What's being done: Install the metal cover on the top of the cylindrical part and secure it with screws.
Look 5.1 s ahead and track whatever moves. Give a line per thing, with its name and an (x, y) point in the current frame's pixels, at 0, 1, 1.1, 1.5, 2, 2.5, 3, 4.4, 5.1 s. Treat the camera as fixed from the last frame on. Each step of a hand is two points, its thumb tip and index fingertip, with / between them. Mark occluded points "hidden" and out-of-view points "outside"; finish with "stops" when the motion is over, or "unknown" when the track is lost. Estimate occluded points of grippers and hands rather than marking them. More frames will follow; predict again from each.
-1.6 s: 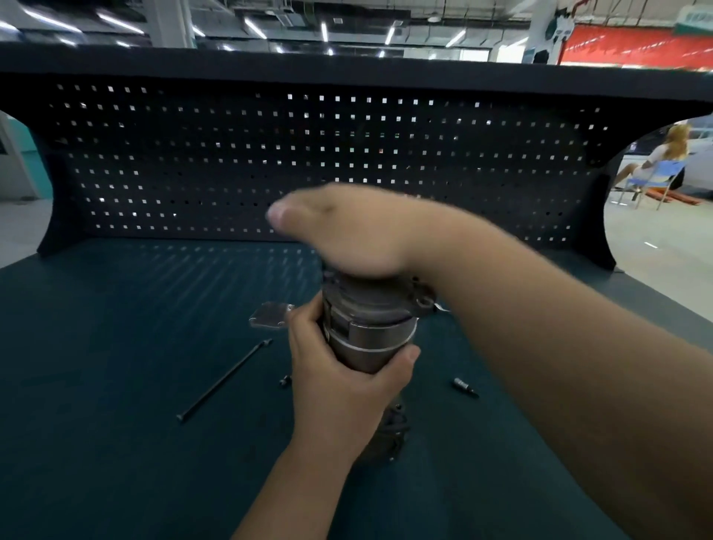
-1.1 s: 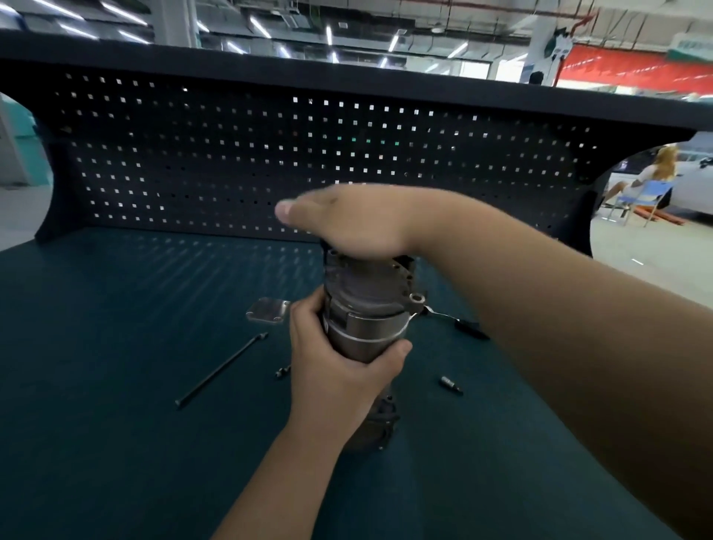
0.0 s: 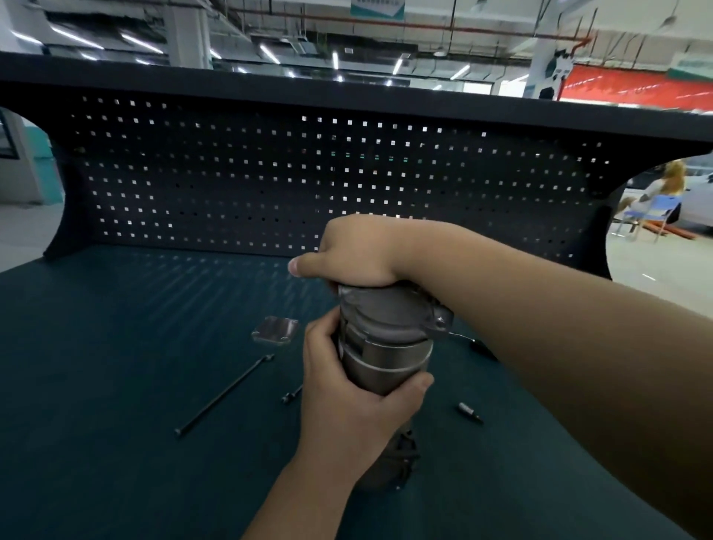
air compressor with grey and black cylinders: (384, 373) (458, 392) (466, 395) (474, 409) (472, 407) (450, 393) (442, 405) (450, 405) (451, 404)
long steel bolt: (225, 394) (225, 394) (225, 394) (225, 394) (225, 394) (225, 394) (225, 394) (350, 258) (394, 209)
left hand: (430, 382)/(364, 306) (474, 368)/(436, 343) (459, 374)/(423, 351) (460, 255)/(427, 303) (460, 300)/(483, 290) (461, 408)/(396, 302) (467, 383)/(423, 282) (323, 258)/(324, 257) (360, 136)/(394, 145)
right hand: (283, 261)/(341, 284) (423, 226)/(421, 275) (446, 230)/(435, 273) (497, 226)/(467, 275) (490, 218)/(467, 274) (441, 247)/(438, 277) (420, 343)/(423, 289) (422, 349)/(434, 284) (426, 344)/(434, 285)

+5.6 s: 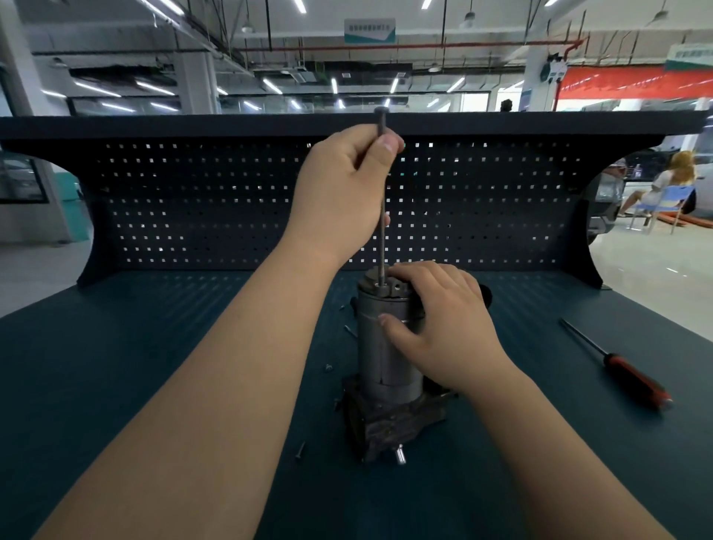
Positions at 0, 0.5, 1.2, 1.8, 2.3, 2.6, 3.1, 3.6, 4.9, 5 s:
long steel bolt: (382, 200) (382, 243) (376, 342) (382, 339) (381, 337) (382, 338) (381, 338) (389, 335) stops
left hand: (385, 136)/(406, 144) (392, 190)/(401, 184) (364, 338)/(351, 344) (383, 359)/(381, 363) (378, 363)/(375, 362) (386, 368)/(377, 370) (391, 365)/(372, 371) (419, 392)/(382, 316) (417, 387)/(363, 312) (414, 389)/(360, 312)
right hand: (380, 315)/(384, 271) (377, 323)/(388, 270) (404, 311)/(386, 270) (400, 313)/(389, 271) (395, 312)/(387, 272) (394, 313)/(387, 272) (394, 314)/(388, 270) (390, 295)/(385, 279) (379, 267)/(392, 276) (390, 269)/(383, 277)

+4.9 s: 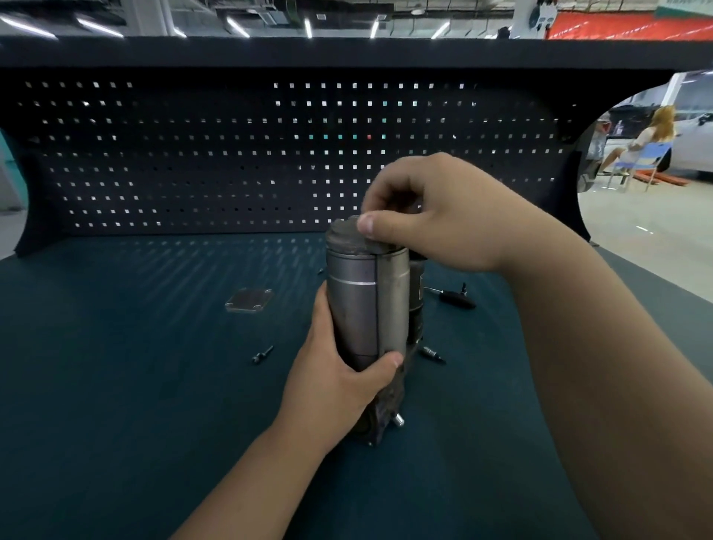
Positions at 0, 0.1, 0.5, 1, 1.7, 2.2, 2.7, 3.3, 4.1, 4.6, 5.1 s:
air compressor with grey and black cylinders: (377, 326) (372, 327) (372, 328) (371, 325) (403, 321) (420, 334) (277, 307) (288, 297) (302, 290) (296, 290) (294, 288)
long steel bolt: (377, 301) (372, 302) (373, 301) (374, 301) (440, 267) (440, 267) (440, 267) hidden hidden hidden hidden
long steel bolt: (325, 303) (325, 303) (325, 303) (325, 303) (325, 303) (325, 303) (325, 303) (338, 233) (353, 150) (321, 130) (279, 195)
left hand: (404, 358)/(340, 275) (400, 360)/(337, 275) (384, 360)/(341, 277) (399, 365)/(334, 275) (432, 361)/(355, 270) (373, 272)/(369, 262) (233, 296)/(241, 285) (271, 285)/(255, 275) (281, 276)/(258, 268) (277, 282)/(257, 271) (273, 279)/(257, 267)
right hand: (357, 217)/(373, 229) (371, 220)/(362, 230) (345, 220)/(366, 228) (357, 226)/(370, 239) (369, 298)/(420, 257) (448, 307)/(426, 280) (342, 265)/(327, 262) (365, 319)/(360, 299) (395, 102)/(365, 112) (360, 71)/(329, 81) (278, 123)/(274, 106)

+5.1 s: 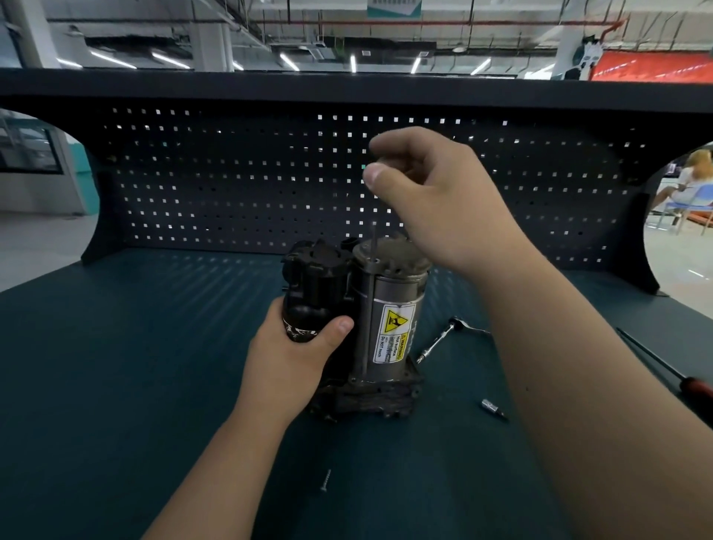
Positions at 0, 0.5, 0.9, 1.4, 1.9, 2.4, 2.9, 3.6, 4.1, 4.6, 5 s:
air compressor with grey and black cylinders: (361, 328) (356, 330) (357, 325) (359, 327) (355, 328) (354, 325) (355, 327) (355, 326) (367, 315) (365, 316) (356, 308)
long steel bolt: (373, 239) (365, 324) (367, 322) (373, 317) (368, 317) (364, 314) (364, 319) (365, 317) (370, 300) (369, 298) (371, 320)
left hand: (343, 320)/(321, 302) (342, 316)/(319, 302) (341, 316)/(319, 308) (350, 320)/(320, 308) (346, 319)/(322, 306) (343, 318)/(321, 304) (343, 318)/(321, 307) (342, 314)/(322, 301) (347, 300)/(338, 288) (347, 306)/(338, 289) (357, 320)/(321, 289)
right hand: (370, 164)/(365, 147) (380, 265)/(363, 248) (351, 345)/(392, 379) (360, 336)/(388, 372) (373, 325)/(361, 228) (356, 313)/(355, 232) (368, 248)/(354, 250) (352, 244)/(380, 259) (375, 239)/(396, 248) (366, 234)/(370, 240) (385, 296)/(390, 287)

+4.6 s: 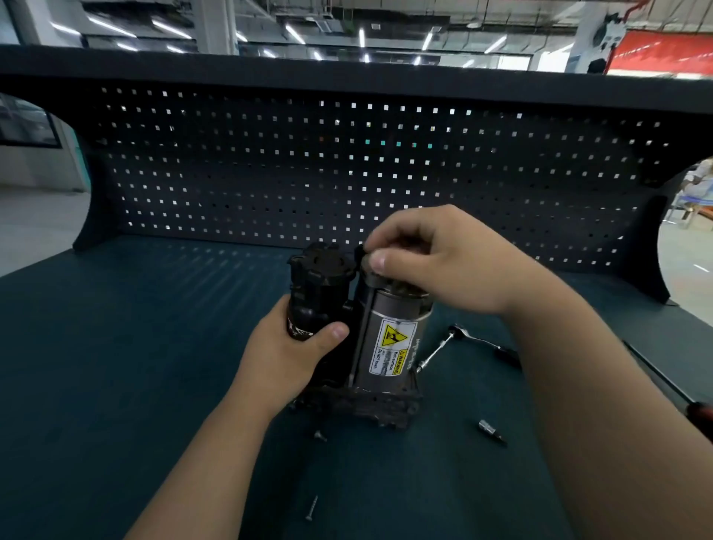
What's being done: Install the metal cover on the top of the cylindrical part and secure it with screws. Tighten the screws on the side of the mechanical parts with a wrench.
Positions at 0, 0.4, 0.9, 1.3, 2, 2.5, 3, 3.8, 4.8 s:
air compressor with grey and black cylinders: (359, 336) (348, 332) (344, 339) (343, 332) (381, 328) (407, 333) (375, 320) (394, 323) (384, 320)
long steel bolt: (362, 325) (363, 354) (367, 363) (367, 364) (429, 314) stops
ratchet wrench with black handle: (494, 346) (494, 346) (494, 346) (494, 346) (494, 346) (498, 340) (552, 322) (555, 375) (555, 375)
chrome socket extension bar: (435, 353) (435, 353) (435, 353) (435, 353) (435, 353) (422, 363) (495, 323) (461, 385) (461, 385)
small bit socket: (528, 344) (528, 344) (528, 344) (528, 344) (528, 344) (528, 344) (536, 328) (550, 301) (483, 335)
left hand: (340, 325)/(332, 307) (348, 351)/(312, 307) (333, 370)/(310, 322) (325, 350)/(313, 325) (375, 320)/(353, 289) (444, 306)/(402, 277) (388, 276)/(354, 283) (412, 281)/(376, 273) (408, 274)/(367, 277)
right hand: (362, 257)/(366, 262) (379, 328)/(385, 322) (377, 344)/(348, 316) (345, 303)/(413, 323) (480, 312)/(475, 301) (471, 342)/(474, 325) (522, 319)/(520, 302) (546, 316)/(547, 306) (472, 335)/(480, 339)

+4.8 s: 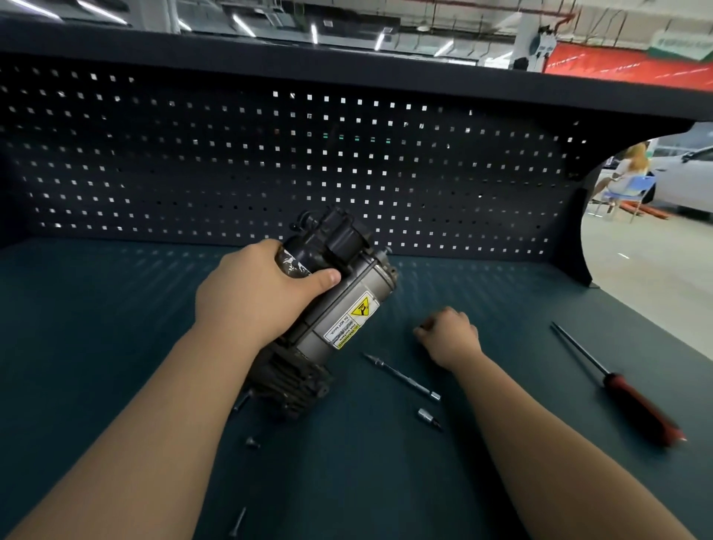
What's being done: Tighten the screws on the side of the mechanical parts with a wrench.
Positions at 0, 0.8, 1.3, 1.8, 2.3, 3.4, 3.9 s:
air compressor with grey and black cylinders: (314, 314) (306, 313) (304, 311) (309, 314) (306, 313) (291, 332) (283, 331)
ratchet wrench with black handle: (477, 358) (477, 358) (477, 358) (477, 358) (477, 349) (436, 329) (394, 328)
chrome socket extension bar: (402, 376) (425, 379) (432, 391) (449, 387) (471, 382) stops
left hand: (337, 265)/(296, 270) (326, 266)/(290, 273) (320, 262)/(284, 273) (326, 264)/(291, 273) (318, 264)/(286, 273) (324, 322)/(316, 281) (370, 344)/(365, 343)
right hand: (415, 326)/(424, 329) (425, 376)/(443, 389) (411, 379)/(436, 400) (390, 347)/(377, 331) (448, 333)/(468, 339) (420, 317)/(419, 333) (372, 316)/(382, 342)

